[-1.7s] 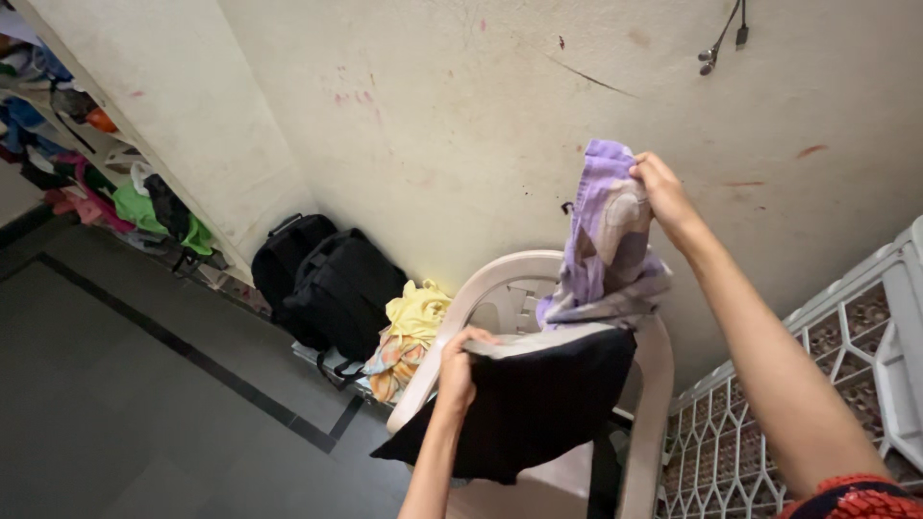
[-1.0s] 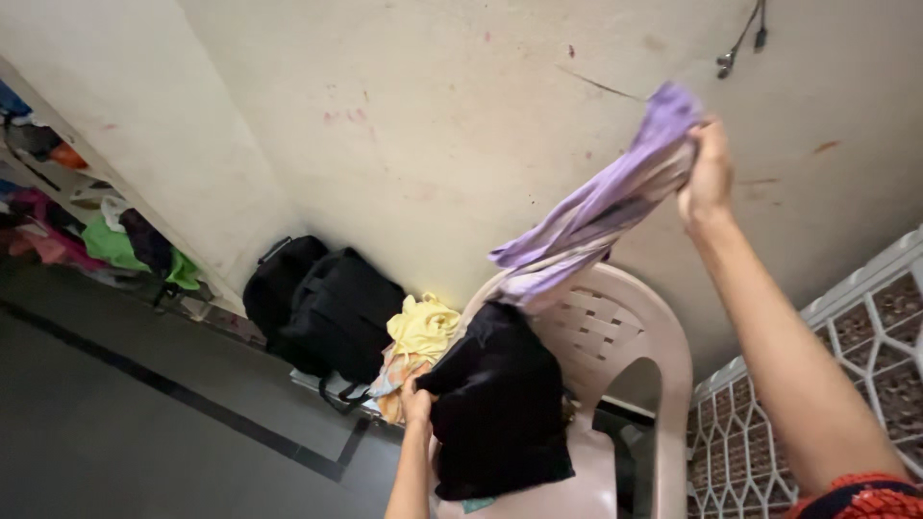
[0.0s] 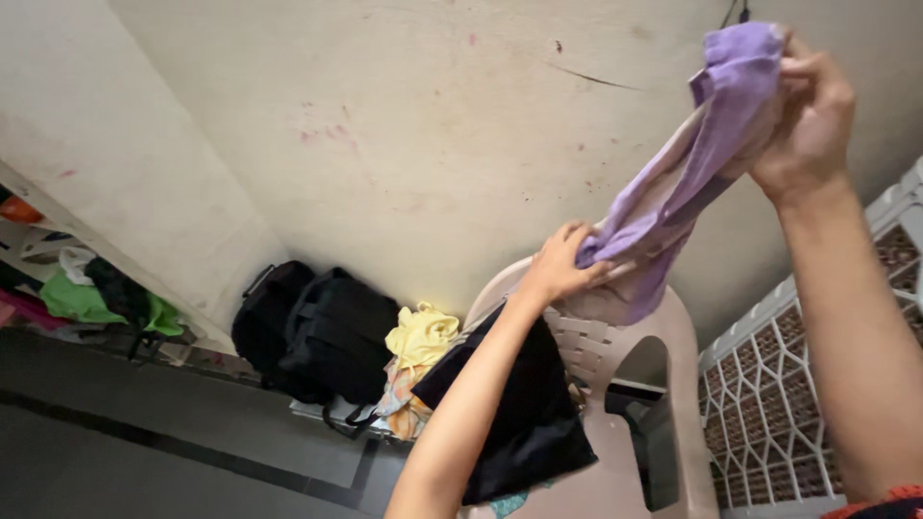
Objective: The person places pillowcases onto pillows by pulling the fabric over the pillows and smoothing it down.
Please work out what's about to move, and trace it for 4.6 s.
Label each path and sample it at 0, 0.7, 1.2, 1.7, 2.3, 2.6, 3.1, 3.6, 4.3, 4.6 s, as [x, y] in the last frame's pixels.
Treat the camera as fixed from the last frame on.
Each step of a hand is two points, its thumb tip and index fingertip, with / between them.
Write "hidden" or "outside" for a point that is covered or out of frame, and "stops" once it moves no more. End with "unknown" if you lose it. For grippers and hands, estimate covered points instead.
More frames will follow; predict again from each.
purple patterned pillowcase: [678, 195] [714, 244] [647, 291] [608, 302] [580, 323] [578, 328] [527, 283] [416, 219] [431, 262] [428, 299]
left hand: [597, 263]/[588, 232] [587, 253]/[578, 254] [530, 256]/[531, 252] [492, 247]/[482, 247] [433, 278]/[427, 275] [421, 311]/[447, 296] [380, 264]/[399, 234] [269, 215]/[244, 139] [320, 295]/[318, 254] [360, 354]/[334, 301]
right hand: [789, 69]/[767, 64] outside [780, 161]/[759, 159] [724, 196]/[724, 189] [684, 203]/[673, 200] [690, 203]/[660, 210] [627, 158]/[609, 129] [540, 131]/[528, 68] [519, 191]/[502, 180] [498, 232]/[488, 225]

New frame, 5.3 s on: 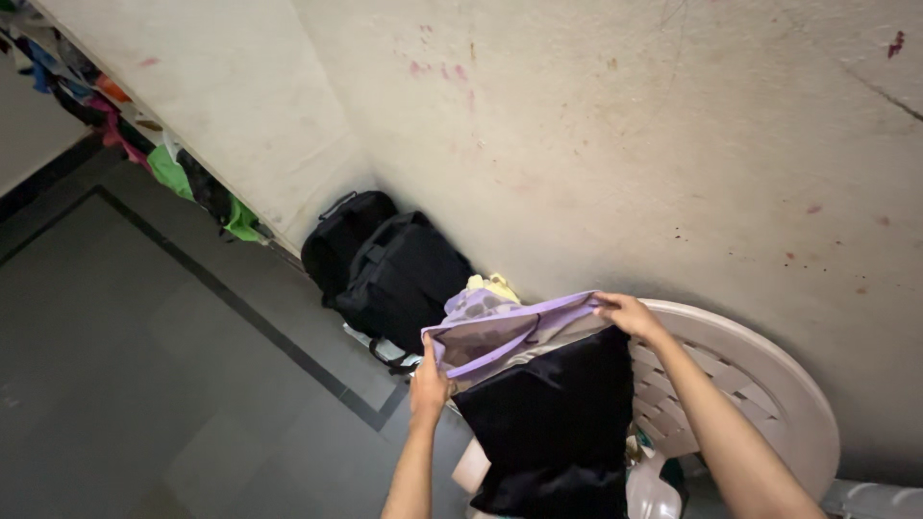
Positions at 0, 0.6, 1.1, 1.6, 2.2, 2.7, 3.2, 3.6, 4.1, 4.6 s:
black pillow: [555, 425] [555, 425] [562, 446] [566, 458] [575, 464] [588, 462] [602, 463] [595, 457] [608, 447] [599, 451]
purple patterned pillowcase: [498, 329] [505, 342] [508, 354] [515, 364] [510, 363] [507, 363] [495, 341] [490, 353] [463, 368] [488, 345]
left hand: [440, 375]/[423, 336] [453, 435]/[473, 399] [445, 419]/[444, 405] [447, 431]/[451, 392] [475, 415]/[478, 379] [463, 418]/[476, 377] [466, 361]/[480, 326] [480, 339]/[499, 311] [448, 302]/[476, 279] [507, 291]/[530, 265]
right hand: [589, 310]/[589, 290] [616, 356]/[603, 319] [642, 371]/[615, 341] [653, 401]/[635, 375] [671, 424]/[671, 411] [653, 389]/[651, 386] [658, 383]/[654, 383] [634, 379]/[630, 378] [692, 368]/[682, 372] [597, 400]/[615, 363]

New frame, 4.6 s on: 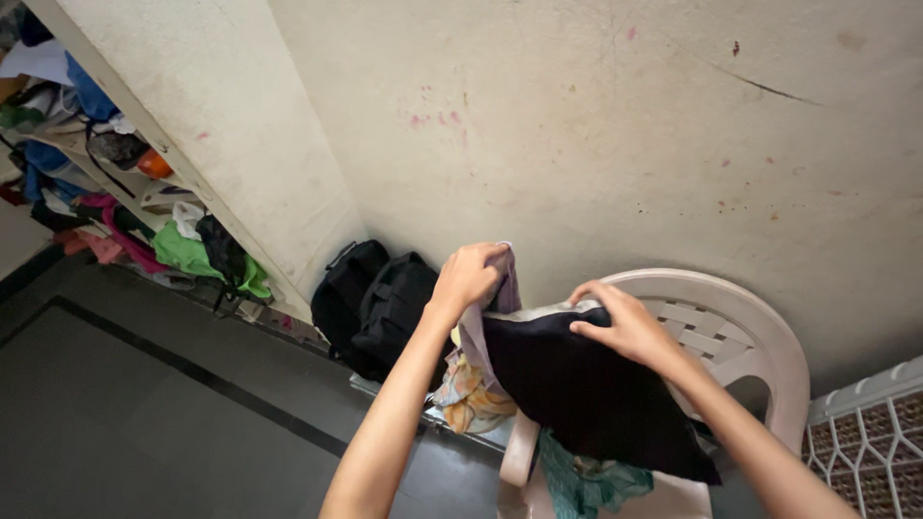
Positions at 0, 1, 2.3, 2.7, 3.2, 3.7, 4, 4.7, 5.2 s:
black pillow: [591, 389] [607, 412] [613, 426] [625, 425] [621, 430] [607, 428] [605, 425] [616, 424] [606, 423]
purple patterned pillowcase: [487, 310] [528, 284] [598, 317] [604, 337] [608, 352] [587, 359] [583, 360] [619, 311] [602, 330]
left hand: [494, 263]/[507, 244] [524, 250]/[539, 224] [623, 365]/[636, 335] [604, 335]/[592, 318] [595, 324]/[591, 317] [564, 310]/[562, 317] [541, 339]/[550, 334] [735, 291]/[774, 271] [511, 358]/[516, 316]
right hand: [576, 326]/[582, 297] [586, 335]/[572, 324] [630, 326]/[620, 317] [633, 335]/[624, 329] [628, 341]/[618, 333] [613, 348]/[605, 336] [613, 352]/[604, 341] [634, 345]/[631, 327] [642, 340]/[633, 329]

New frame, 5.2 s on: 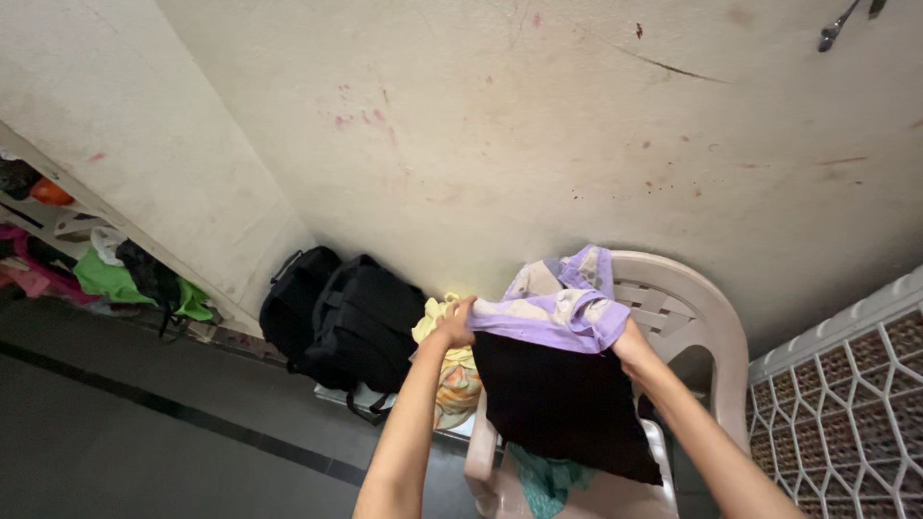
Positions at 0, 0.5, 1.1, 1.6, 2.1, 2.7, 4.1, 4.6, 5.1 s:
black pillow: [560, 396] [556, 388] [581, 383] [590, 375] [611, 377] [620, 375] [663, 387] [651, 389] [662, 393]
purple patterned pillowcase: [555, 306] [559, 302] [596, 279] [602, 293] [614, 290] [618, 297] [638, 295] [622, 299] [628, 294]
left hand: [469, 341]/[473, 299] [478, 303]/[462, 286] [491, 276]/[485, 273] [510, 283]/[503, 280] [524, 282]/[518, 280] [519, 299]/[511, 299] [508, 311]/[518, 309] [488, 323]/[500, 308] [543, 379]/[564, 367]
right hand: [591, 312]/[583, 303] [596, 303]/[586, 299] [672, 276]/[669, 273] [702, 319]/[716, 316] [719, 313]/[717, 299] [724, 337]/[725, 317] [749, 315]/[743, 299] [723, 325]/[719, 311] [739, 311]/[736, 300]

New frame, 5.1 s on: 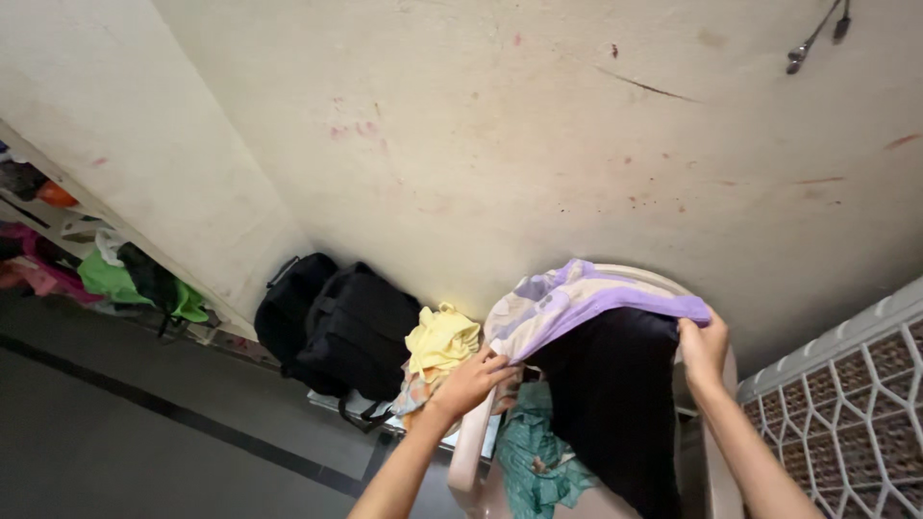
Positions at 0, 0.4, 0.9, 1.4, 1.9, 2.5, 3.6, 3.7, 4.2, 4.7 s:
black pillow: [613, 396] [596, 391] [579, 389] [586, 392] [594, 379] [571, 375] [622, 369] [607, 385] [571, 412] [502, 420]
purple patterned pillowcase: [580, 298] [578, 291] [568, 288] [579, 281] [591, 270] [590, 249] [495, 319] [495, 320] [475, 241] [558, 279]
left hand: [496, 381]/[516, 369] [482, 318]/[476, 312] [459, 282]/[466, 290] [469, 278]/[474, 283] [502, 299]/[489, 302] [535, 276]/[525, 248] [515, 227]/[510, 226] [508, 234]/[504, 234] [477, 246]/[461, 247] [387, 236]/[383, 236]
right hand: [685, 316]/[682, 306] [656, 312]/[651, 304] [649, 309]/[644, 301] [660, 297]/[655, 281] [678, 294]/[673, 280] [668, 282]/[669, 261] [674, 260]/[652, 257] [667, 285]/[648, 286] [653, 311]/[627, 302] [596, 304]/[602, 294]

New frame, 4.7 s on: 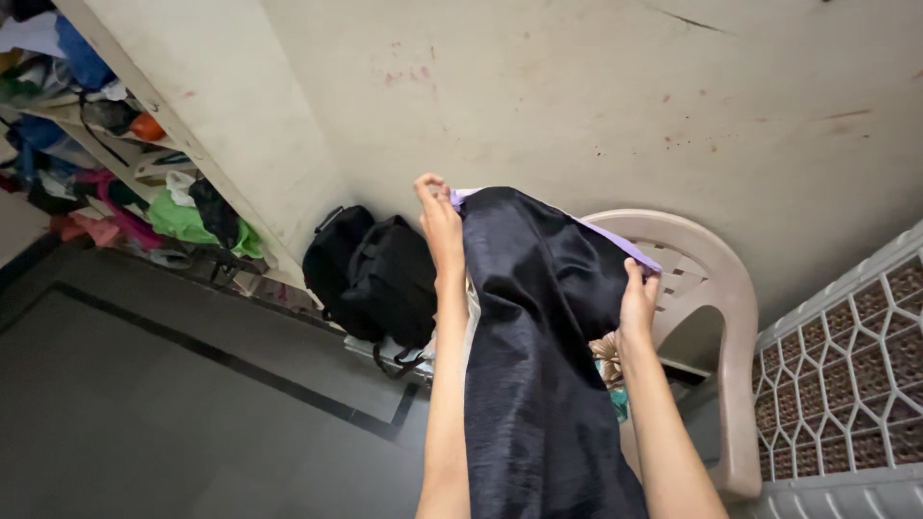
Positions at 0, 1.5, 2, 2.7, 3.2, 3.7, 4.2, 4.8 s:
black pillow: [541, 360] [594, 376] [642, 383] [637, 418] [604, 429] [538, 419] [511, 419] [513, 404]
purple patterned pillowcase: [598, 232] [649, 240] [686, 244] [643, 296] [612, 292] [566, 316] [532, 342] [529, 352]
left hand: [444, 185]/[439, 186] [552, 196]/[548, 188] [591, 208]/[599, 205] [609, 228]/[619, 215] [595, 245]/[615, 231] [495, 267]/[501, 259] [495, 313]/[501, 301] [479, 326]/[488, 315]
right hand: [631, 260]/[636, 254] [693, 278]/[709, 271] [738, 287]/[745, 283] [665, 359]/[665, 346] [610, 368]/[587, 386] [611, 345]/[591, 353] [564, 399]/[562, 412] [579, 422]/[566, 430]

